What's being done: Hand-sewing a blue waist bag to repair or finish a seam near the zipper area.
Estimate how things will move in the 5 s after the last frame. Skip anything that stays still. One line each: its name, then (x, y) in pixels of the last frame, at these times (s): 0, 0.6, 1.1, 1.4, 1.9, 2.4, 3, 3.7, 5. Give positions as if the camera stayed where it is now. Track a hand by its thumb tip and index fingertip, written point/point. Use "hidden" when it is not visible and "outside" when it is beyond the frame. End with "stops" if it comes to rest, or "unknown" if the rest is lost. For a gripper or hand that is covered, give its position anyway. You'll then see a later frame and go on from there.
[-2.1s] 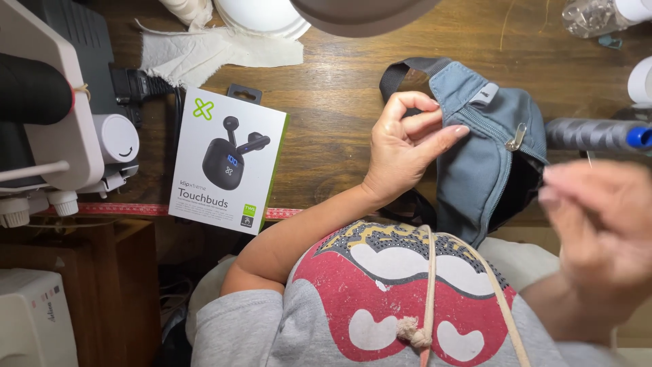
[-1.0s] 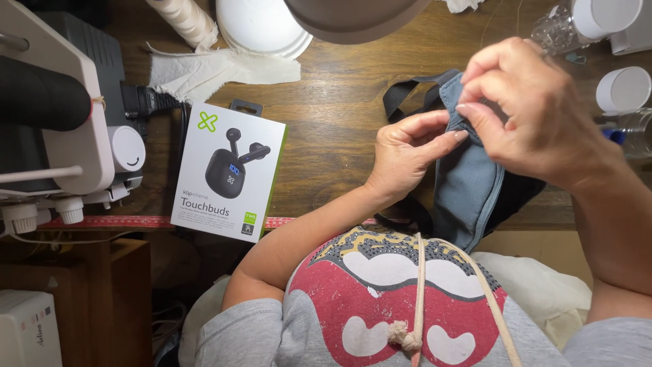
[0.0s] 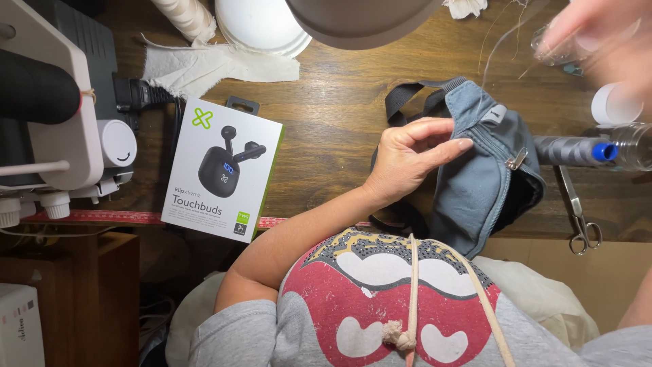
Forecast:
sewing needle with thread: (532, 63) (475, 109) (474, 112) hidden hidden hidden (471, 107) (472, 109) (525, 190)
left hand: (464, 149)/(460, 131) (463, 145)/(461, 126) (461, 145)/(460, 126) (462, 146)/(460, 125) (460, 143)/(456, 123) (462, 142)/(458, 123) (469, 145)/(468, 127) (467, 143)/(463, 125) (456, 137)/(459, 120)
right hand: (576, 34)/(546, 49) (522, 98)/(491, 111) (524, 103)/(496, 113) (510, 110)/(498, 116) (512, 104)/(488, 110) (494, 116)/(496, 126) (473, 115)/(465, 94) (478, 104)/(482, 98) (537, 195)/(528, 184)

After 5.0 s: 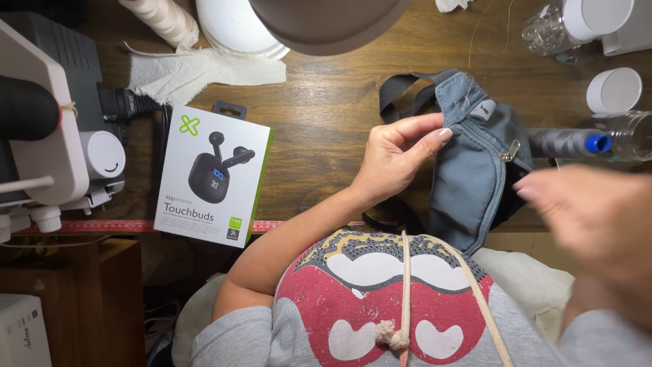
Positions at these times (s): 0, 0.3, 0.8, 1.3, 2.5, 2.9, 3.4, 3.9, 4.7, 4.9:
blue waist bag: (476, 160) (485, 165) (488, 165) (481, 164) (467, 166) (466, 161) (452, 161) (458, 162) stops
sewing needle with thread: (517, 189) hidden hidden hidden (439, 123) (431, 117) (488, 172) (533, 216) (538, 225) (539, 228)
left hand: (445, 137)/(448, 120) (450, 138)/(453, 123) (461, 131)/(459, 127) (461, 95)/(458, 98) (431, 131)/(435, 127) (424, 150)/(431, 121) (430, 149)/(419, 133) (427, 149)/(423, 126) (426, 149)/(424, 130) (424, 148)/(426, 133)
right hand: (528, 194)/(519, 183) (463, 198)/(485, 181) (459, 174)/(475, 160) (458, 169)/(466, 158) (463, 166)/(462, 156) (455, 161)/(450, 149) (461, 173)/(451, 160) (572, 214)/(557, 222) (621, 240)/(633, 255) (571, 209)/(583, 208)

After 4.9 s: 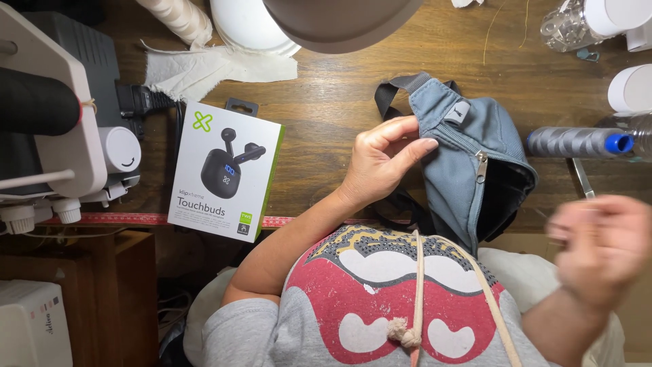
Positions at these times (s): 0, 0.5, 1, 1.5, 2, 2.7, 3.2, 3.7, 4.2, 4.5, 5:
blue waist bag: (470, 156) (476, 156) (478, 147) (488, 144) (496, 150) (494, 149) (495, 151) (492, 151) stops
left hand: (432, 144)/(433, 128) (428, 130)/(435, 122) (430, 123)/(440, 111) (448, 128)/(453, 102) (456, 134)/(457, 107) (444, 128)/(453, 112) (453, 123)/(435, 151) (448, 124)/(456, 121) (446, 117)/(451, 126) (447, 117)/(453, 119) (451, 116)/(454, 128)
right hand: (584, 208)/(596, 207) (463, 180)/(472, 168) (471, 169)/(476, 159) (465, 171)/(471, 161) (467, 168)/(473, 156) (472, 167)/(477, 156) (464, 167)/(470, 155) (469, 161)/(474, 149) stops

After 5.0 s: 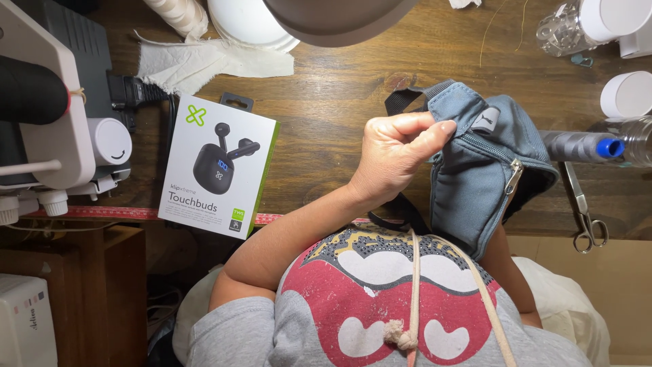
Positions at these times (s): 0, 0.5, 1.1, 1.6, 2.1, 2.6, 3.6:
blue waist bag: (483, 161) (482, 161) (480, 163) (473, 162) (481, 163) (487, 144) (429, 192)
sewing needle with thread: hidden hidden hidden hidden hidden (539, 233) (500, 146)
left hand: (447, 127)/(449, 139) (445, 126)/(442, 142) (446, 131)/(442, 135) (462, 154)/(456, 122) (460, 151)/(459, 126) (457, 107)/(450, 90) (485, 158)/(500, 143)
right hand: (463, 169)/(468, 156) (465, 167)/(470, 154) (466, 166)/(471, 152) (467, 166)/(471, 151) (466, 169)/(473, 144) (546, 218)/(556, 227) (504, 144)/(509, 140)

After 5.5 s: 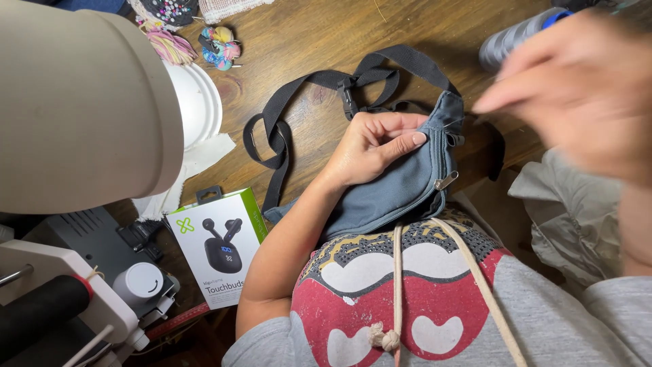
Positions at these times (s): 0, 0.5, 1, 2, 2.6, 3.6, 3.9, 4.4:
blue waist bag: (395, 186) (391, 188) (389, 190) (376, 177) (381, 172) (400, 140) (369, 116) (388, 121)
sewing needle with thread: (461, 119) (440, 124) (428, 126) (436, 119) (443, 104) hidden hidden hidden
left hand: (423, 139)/(435, 123) (418, 142)/(432, 127) (419, 145)/(434, 129) (427, 163)/(450, 158) (425, 163)/(437, 165) (499, 244)/(430, 124) (345, 143)/(296, 109) (402, 171)/(394, 154)
right hand: (479, 93)/(463, 106) (483, 97)/(444, 112) (477, 107)/(454, 126) (446, 101)/(440, 110) (446, 96)/(447, 95) (389, 185)/(393, 132) (378, 150)/(392, 86) (367, 101)/(371, 74)

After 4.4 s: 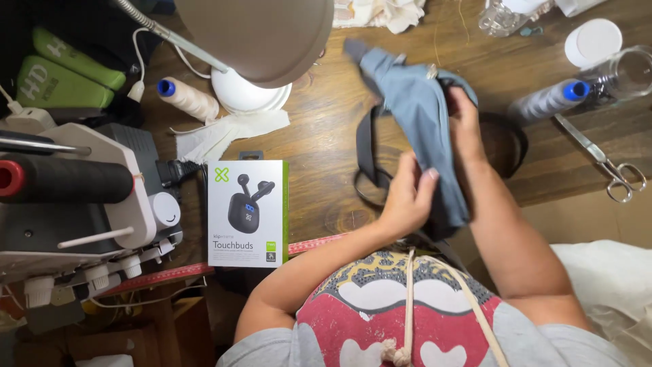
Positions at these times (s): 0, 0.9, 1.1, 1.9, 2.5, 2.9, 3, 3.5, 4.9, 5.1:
blue waist bag: (430, 127) (393, 159) (386, 156) (382, 154) (376, 150) (379, 149) (380, 148) (376, 149) (381, 144) (393, 143)
left hand: (430, 174)/(425, 160) (327, 128)/(340, 136) (328, 126)/(337, 136) (323, 134)/(332, 136) (324, 133)/(333, 142) (331, 135)/(336, 145) (332, 135)/(337, 145) (328, 138)/(333, 151) (334, 137)/(340, 142) (334, 137)/(340, 141)
right hand: (420, 105)/(428, 88) (363, 153)/(367, 134) (357, 147)/(361, 130) (384, 151)/(387, 144) (370, 153)/(373, 154) (390, 143)/(383, 147) (401, 139)/(386, 135) (434, 178)/(435, 165) (407, 153)/(399, 151) (398, 148)/(391, 145)

